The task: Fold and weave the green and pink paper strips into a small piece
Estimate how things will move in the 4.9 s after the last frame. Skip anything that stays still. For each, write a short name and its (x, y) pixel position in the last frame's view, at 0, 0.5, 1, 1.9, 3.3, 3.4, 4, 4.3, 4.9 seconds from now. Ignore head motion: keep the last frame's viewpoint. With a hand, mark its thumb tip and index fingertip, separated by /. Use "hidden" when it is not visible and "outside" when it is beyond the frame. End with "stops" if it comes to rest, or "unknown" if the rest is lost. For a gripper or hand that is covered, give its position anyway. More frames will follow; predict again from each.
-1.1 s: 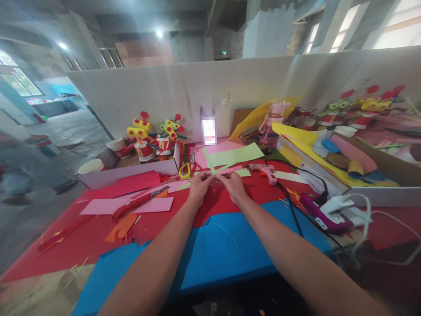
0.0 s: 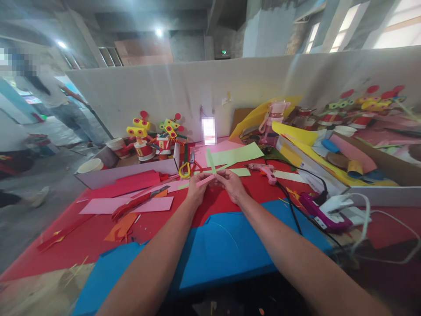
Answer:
right hand: (215, 175)/(217, 174) (216, 173)/(218, 174) (213, 176)/(215, 176) (212, 174)/(218, 176) (215, 174)/(219, 175) (214, 174)/(218, 176) (220, 168)/(223, 173) (237, 159)/(237, 163) (215, 174)/(217, 174)

